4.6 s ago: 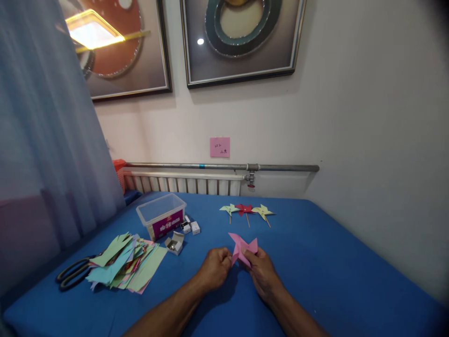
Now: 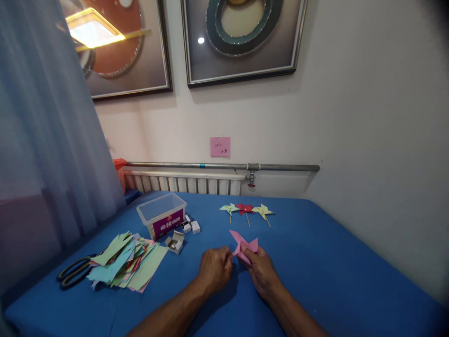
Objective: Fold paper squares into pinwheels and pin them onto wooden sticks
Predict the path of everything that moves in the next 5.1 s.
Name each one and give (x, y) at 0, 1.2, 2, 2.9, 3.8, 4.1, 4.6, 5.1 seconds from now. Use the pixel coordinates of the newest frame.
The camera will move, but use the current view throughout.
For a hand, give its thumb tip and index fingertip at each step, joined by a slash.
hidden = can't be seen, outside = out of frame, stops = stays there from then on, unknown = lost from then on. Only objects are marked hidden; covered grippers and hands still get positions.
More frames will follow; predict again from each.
pink paper pinwheel on a wooden stick: (243, 247) (243, 245) (250, 241) (236, 227) stops
left hand: (227, 256)/(231, 262) (228, 257)/(232, 262) (227, 258)/(230, 263) (222, 250)/(226, 253) (227, 253)/(228, 256) (229, 252)/(227, 252) (232, 257)/(230, 257) (231, 256)/(229, 255)
right hand: (240, 245)/(240, 244) (241, 244)/(243, 245) (248, 240)/(251, 241) (235, 244)/(233, 242) (243, 239)/(243, 244) (232, 251)/(232, 259) (233, 252)/(235, 258) (233, 251)/(235, 257)

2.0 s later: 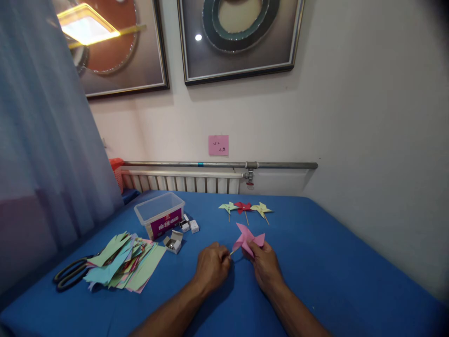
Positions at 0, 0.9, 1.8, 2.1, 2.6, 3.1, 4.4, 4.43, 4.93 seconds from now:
pink paper pinwheel on a wooden stick: (248, 240) (233, 225) (233, 225) (231, 223) (230, 224) (232, 224) (286, 205) (282, 208) (283, 209)
left hand: (226, 256)/(229, 262) (220, 248)/(224, 252) (225, 251)/(226, 254) (227, 250)/(225, 250) (231, 255)/(229, 255) (229, 255)/(228, 254) (233, 265)/(235, 263) stops
right hand: (246, 238)/(249, 239) (233, 242)/(231, 241) (241, 237)/(242, 243) (230, 250)/(230, 258) (231, 250)/(233, 257) (231, 249)/(233, 256) (295, 224)/(293, 229) (295, 224)/(293, 228) (290, 222)/(292, 227)

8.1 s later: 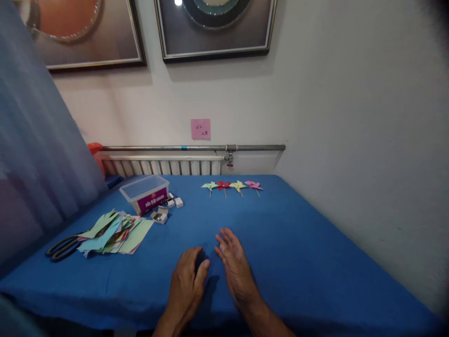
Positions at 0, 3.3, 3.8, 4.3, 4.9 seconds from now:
light green paper square with diagonal cuts: (100, 224) (106, 220) (88, 213) (136, 199) (216, 214)
left hand: (204, 259)/(205, 249) (100, 225)/(104, 226) (78, 215)/(81, 215) (141, 200)/(145, 201) (208, 207)/(209, 205)

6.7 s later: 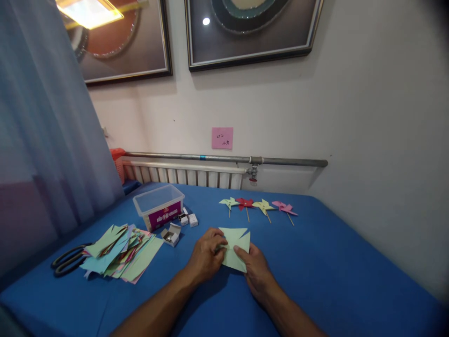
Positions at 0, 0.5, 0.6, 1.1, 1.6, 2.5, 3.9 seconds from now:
left hand: (223, 249)/(230, 246) (229, 247)/(220, 250) (228, 246)/(220, 249) (229, 247)/(221, 250) (227, 246)/(220, 250) (229, 249)/(223, 251) (228, 238)/(221, 252)
right hand: (231, 244)/(232, 238) (229, 245)/(229, 238) (229, 245)/(229, 239) (229, 245)/(230, 239) (238, 234)/(230, 233) (229, 243)/(234, 241) (231, 242)/(235, 242)

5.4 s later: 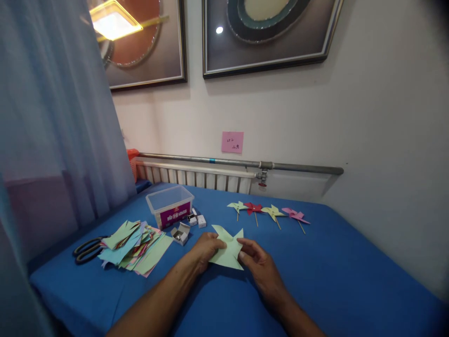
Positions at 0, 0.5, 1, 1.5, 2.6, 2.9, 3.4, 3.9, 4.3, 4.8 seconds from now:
light green paper square with diagonal cuts: (229, 247) (234, 254) (236, 254) (237, 253) (226, 241) (228, 240) (230, 241) (232, 241) (235, 248) (227, 241)
left hand: (227, 247)/(226, 244) (233, 254)/(233, 252) (235, 254)/(235, 252) (239, 253)/(237, 252) (227, 238)/(221, 236) (231, 242)/(227, 238) (233, 242)/(226, 241) (235, 242)/(233, 242) (237, 244)/(235, 244) (228, 238)/(222, 237)
right hand: (238, 250)/(236, 240) (237, 246)/(241, 253) (239, 245)/(244, 245) (241, 245)/(245, 236) (231, 262)/(228, 244) (235, 248)/(233, 254) (238, 248)/(236, 256) (236, 246)/(237, 253) (239, 240)/(239, 244) (231, 258)/(230, 253)

